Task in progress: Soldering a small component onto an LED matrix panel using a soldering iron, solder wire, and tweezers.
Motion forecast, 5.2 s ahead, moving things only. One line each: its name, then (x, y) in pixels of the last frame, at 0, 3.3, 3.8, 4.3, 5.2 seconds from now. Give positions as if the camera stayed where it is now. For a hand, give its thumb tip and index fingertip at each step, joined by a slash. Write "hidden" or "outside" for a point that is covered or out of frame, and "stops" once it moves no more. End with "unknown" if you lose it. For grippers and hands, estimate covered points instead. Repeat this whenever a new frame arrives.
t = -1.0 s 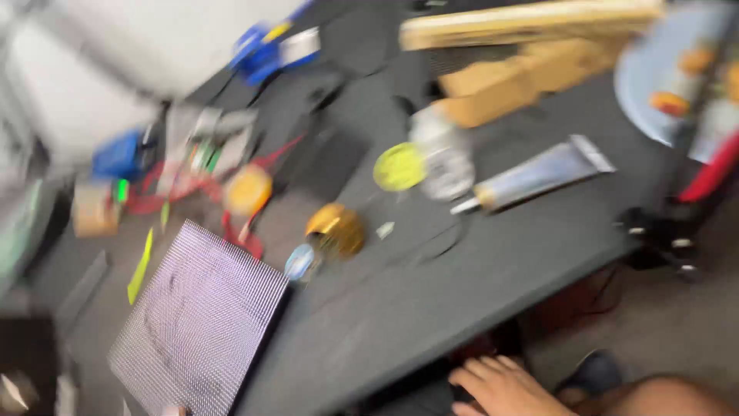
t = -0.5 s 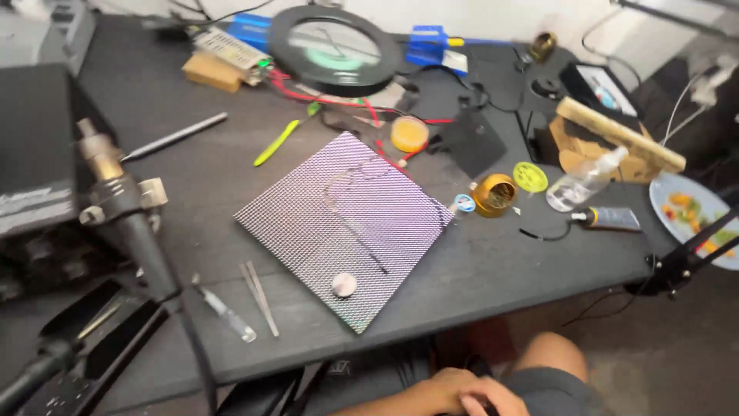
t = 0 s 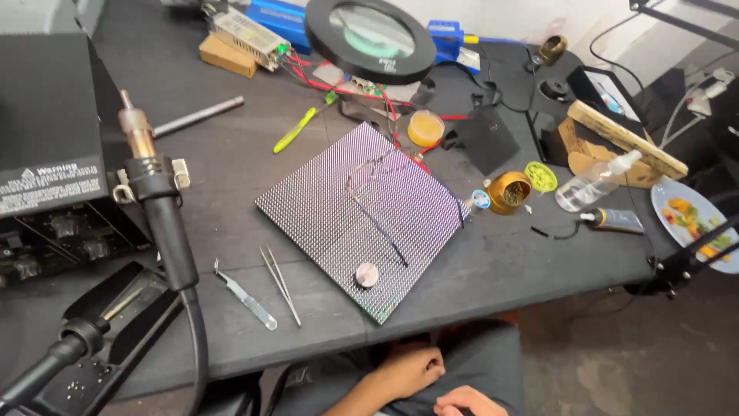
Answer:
left hand: (442, 370)/(438, 370) (311, 224)/(305, 236) unknown

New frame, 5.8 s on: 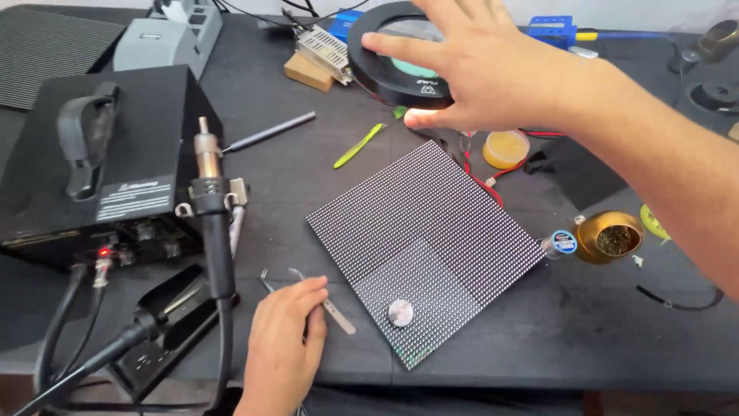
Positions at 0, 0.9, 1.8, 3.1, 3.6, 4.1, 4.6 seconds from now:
black ring magnifier lamp: (416, 51) (442, 117) (433, 89) (433, 89) (433, 89) (433, 89) (445, 83)
silver curved tweezers: (328, 305) (328, 305) (321, 323) (302, 287) (310, 287) (317, 305) (363, 128)
thin black cable with inline switch: hidden hidden hidden outside outside (488, 16) outside
left hand: (316, 306)/(325, 294) (312, 305)/(317, 295) (306, 325)/(322, 311) (318, 287)/(329, 279) (324, 287)/(336, 280) (339, 290)/(346, 280) (446, 132)/(385, 97)
right hand: (412, 121)/(368, 43) (436, 204)/(389, 132) (462, 347)/(457, 298) outside outside outside/(487, 23) outside

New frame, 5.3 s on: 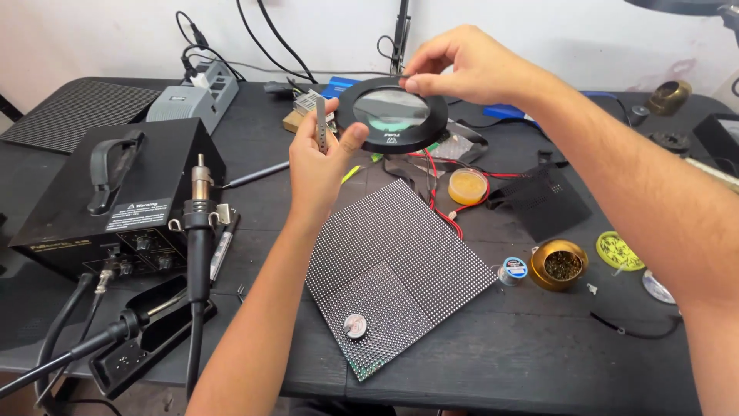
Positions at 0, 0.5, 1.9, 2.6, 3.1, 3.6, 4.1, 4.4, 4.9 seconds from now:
black ring magnifier lamp: (391, 113) (387, 108) (331, 102) (325, 103) (325, 103) (329, 103) (334, 104) (338, 103) (351, 105)
silver curved tweezers: (321, 124) (333, 130) (245, 114) (256, 132) (256, 124) (267, 118) (271, 118) (285, 122) (308, 132)
thin black cable with inline switch: (404, 79) (401, 72) (340, 153) (379, 137) (430, 70) (447, 87) (461, 100) (423, 111) (411, 114)
left hand: (359, 124)/(337, 102) (385, 146)/(356, 116) (311, 138)/(265, 94) (309, 158)/(269, 135) (272, 142)/(278, 128) (295, 135)/(280, 107) (301, 139)/(285, 109) (305, 138)/(289, 114) (319, 136)/(313, 121)
right hand: (410, 87)/(406, 86) (408, 77)/(406, 79) (363, 175)/(336, 157) (386, 142)/(385, 139) (428, 74)/(433, 84) unknown

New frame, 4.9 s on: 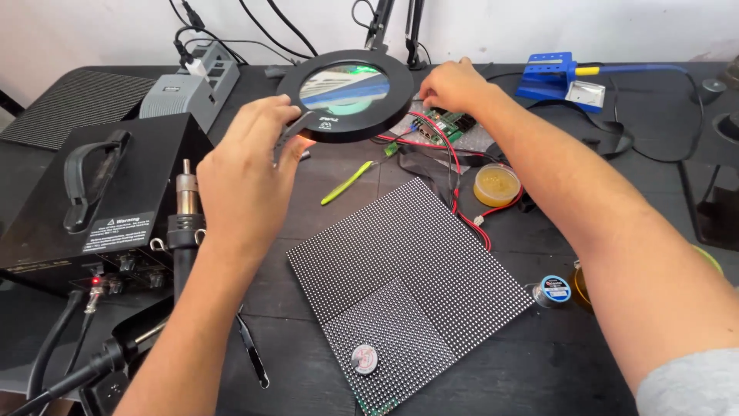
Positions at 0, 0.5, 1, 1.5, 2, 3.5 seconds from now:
silver curved tweezers: (289, 132) (297, 133) (291, 147) (324, 335) (162, 15) (164, 54)
thin black cable with inline switch: (425, 95) (437, 65) (487, 60) (446, 61) (441, 64) (488, 72)
left hand: (304, 136)/(294, 118) (305, 137)/(300, 118) (298, 149)/(291, 123) (308, 337)/(314, 332) (161, 33)/(144, 36) (173, 74)/(162, 70)
right hand: (426, 106)/(426, 100) (434, 67)/(445, 58) (488, 55)/(484, 57) (452, 64)/(445, 56) (443, 69)/(441, 65) (493, 58)/(494, 68)

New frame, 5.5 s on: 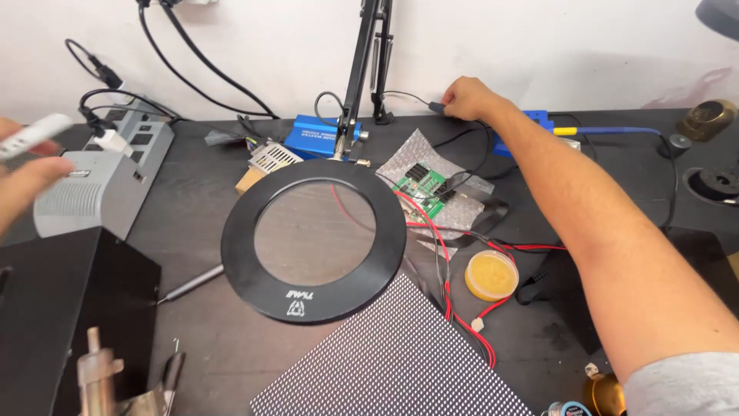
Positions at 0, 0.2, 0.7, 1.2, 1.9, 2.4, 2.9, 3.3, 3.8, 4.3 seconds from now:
black ring magnifier lamp: (314, 236) (314, 236) (310, 240) (395, 287) (406, 359) (467, 388) stops
silver curved tweezers: (32, 136) (132, 213) (225, 332) outside outside outside outside outside outside outside
thin black cable with inline switch: (441, 107) (434, 111) (413, 136) hidden hidden hidden hidden hidden hidden hidden
left hand: (77, 165)/(67, 155) (145, 221)/(149, 212) (211, 339)/(232, 296) outside outside outside outside outside outside outside
right hand: (450, 110)/(443, 108) (439, 114)/(444, 104) (427, 154)/(422, 153) (463, 292)/(444, 250) (491, 387)/(452, 327) outside outside outside outside outside

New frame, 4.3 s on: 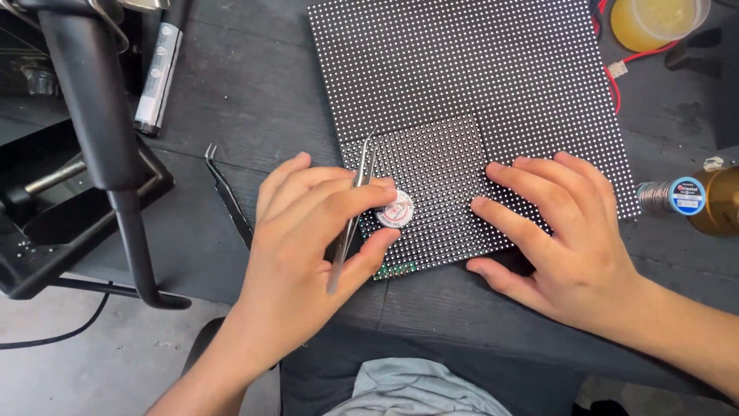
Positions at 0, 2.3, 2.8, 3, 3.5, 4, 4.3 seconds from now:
silver curved tweezers: (351, 220) (410, 276) (412, 290) (400, 279) (400, 271) (304, 203) (304, 172)
square LED matrix panel: (470, 119) (481, 132) stops
small round silver disc: (395, 209) (428, 260) (438, 265) (428, 257) (426, 253) (434, 255) (434, 255)
left hand: (393, 229)/(387, 197) (439, 302)/(478, 288) (456, 304)/(463, 304) (437, 288)/(444, 289) (421, 278)/(442, 273) (324, 199)/(321, 187) (317, 188)/(311, 165)
right hand: (467, 263)/(479, 203) (541, 331)/(550, 326) (492, 328)/(518, 333) (500, 326)/(537, 333) (482, 297)/(491, 286) (481, 291)/(485, 281) (482, 293)/(486, 279)

